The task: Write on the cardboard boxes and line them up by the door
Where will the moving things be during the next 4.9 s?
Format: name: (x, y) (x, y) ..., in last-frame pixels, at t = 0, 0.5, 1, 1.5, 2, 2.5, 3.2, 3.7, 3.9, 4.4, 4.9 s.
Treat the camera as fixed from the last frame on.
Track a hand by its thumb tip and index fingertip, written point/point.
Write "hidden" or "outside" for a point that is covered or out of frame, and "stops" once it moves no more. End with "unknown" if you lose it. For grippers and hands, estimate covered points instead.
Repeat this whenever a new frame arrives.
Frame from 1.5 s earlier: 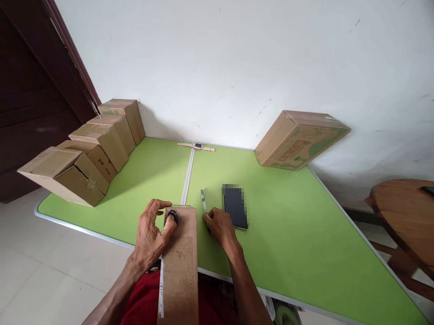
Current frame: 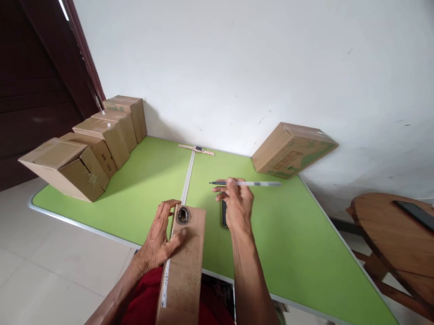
long plain cardboard box with white label: (182, 268) (180, 258) (179, 263) (180, 264) (175, 304) (168, 306) (182, 272) (179, 266) (177, 268) (162, 261) (30, 265)
black and grey pen: (245, 183) (206, 188) (209, 196) stops
smartphone in clear case: (224, 213) (224, 213) (232, 206) (250, 231) (215, 266) (195, 263) (240, 219) (234, 218) (232, 221) (235, 215) (235, 215)
left hand: (183, 227)/(183, 205) (179, 222)/(178, 204) (179, 221)/(177, 204) (179, 220)/(178, 203) (184, 230)/(184, 203) (181, 237)/(179, 206) (179, 223)/(179, 205) (177, 221)/(176, 203) (171, 218)/(176, 200) (150, 251)/(152, 223) (20, 248)/(45, 230)
right hand: (224, 180)/(218, 185) (202, 196)/(206, 197) (220, 216)/(237, 212) (238, 230)/(236, 225) (231, 241)/(191, 240) (214, 246)/(180, 251) (251, 211)/(237, 214) (248, 218)/(243, 220) (249, 231)/(247, 227) unknown

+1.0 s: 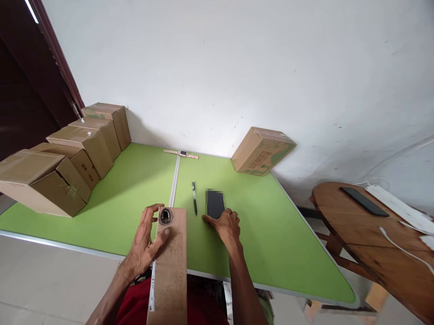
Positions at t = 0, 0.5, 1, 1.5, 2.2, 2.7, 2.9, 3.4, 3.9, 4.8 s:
long plain cardboard box with white label: (169, 268) (169, 268) (166, 309) (159, 314) (172, 277) (169, 271) (167, 273) (151, 269) outside outside
smartphone in clear case: (216, 206) (229, 226) (197, 259) (182, 263) (224, 217) (219, 217) (218, 220) (220, 214) stops
left hand: (167, 226)/(165, 210) (167, 225)/(166, 209) (172, 234)/(172, 208) (170, 242)/(167, 211) (168, 228)/(166, 210) (165, 227)/(164, 208) (159, 224)/(163, 205) (139, 262)/(140, 232) outside/(13, 256) (55, 239)/(17, 239)
right hand: (207, 217)/(222, 212) (223, 228)/(221, 224) (216, 239)/(180, 243) (201, 246)/(169, 256) (234, 209)/(221, 214) (231, 215)/(227, 218) (233, 228)/(231, 225) unknown

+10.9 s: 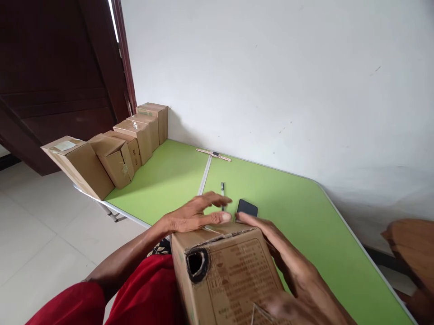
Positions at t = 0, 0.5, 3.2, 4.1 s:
cardboard box with green print: (227, 275) (225, 295) (236, 287) (222, 269)
black and grey pen: (223, 194) (223, 194) (332, 287) (220, 195)
left hand: (229, 213)/(237, 207) (203, 256)/(215, 231) (220, 318)/(214, 224) (197, 274)/(200, 219)
right hand: (259, 286)/(242, 218) (234, 273)/(248, 247) (302, 233)/(288, 234) (230, 204)/(243, 206)

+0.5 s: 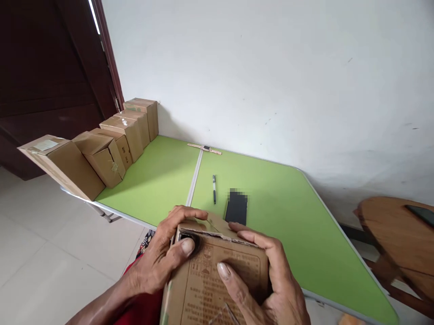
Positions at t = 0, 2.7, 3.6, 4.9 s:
cardboard box with green print: (216, 278) (226, 269) (213, 255) hidden
black and grey pen: (214, 190) (311, 258) (208, 185) (208, 185)
smartphone in clear case: (237, 209) (237, 209) (236, 199) hidden
left hand: (194, 243)/(206, 220) (212, 299)/(205, 213) (189, 262)/(191, 210) unknown
right hand: (224, 256)/(237, 232) (282, 212)/(271, 214) (222, 195)/(234, 195) unknown

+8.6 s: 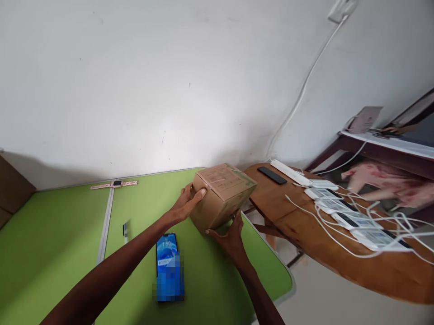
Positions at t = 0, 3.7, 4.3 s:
cardboard box with green print: (221, 195) (198, 164) (198, 164)
right hand: (206, 227)/(240, 208) outside outside

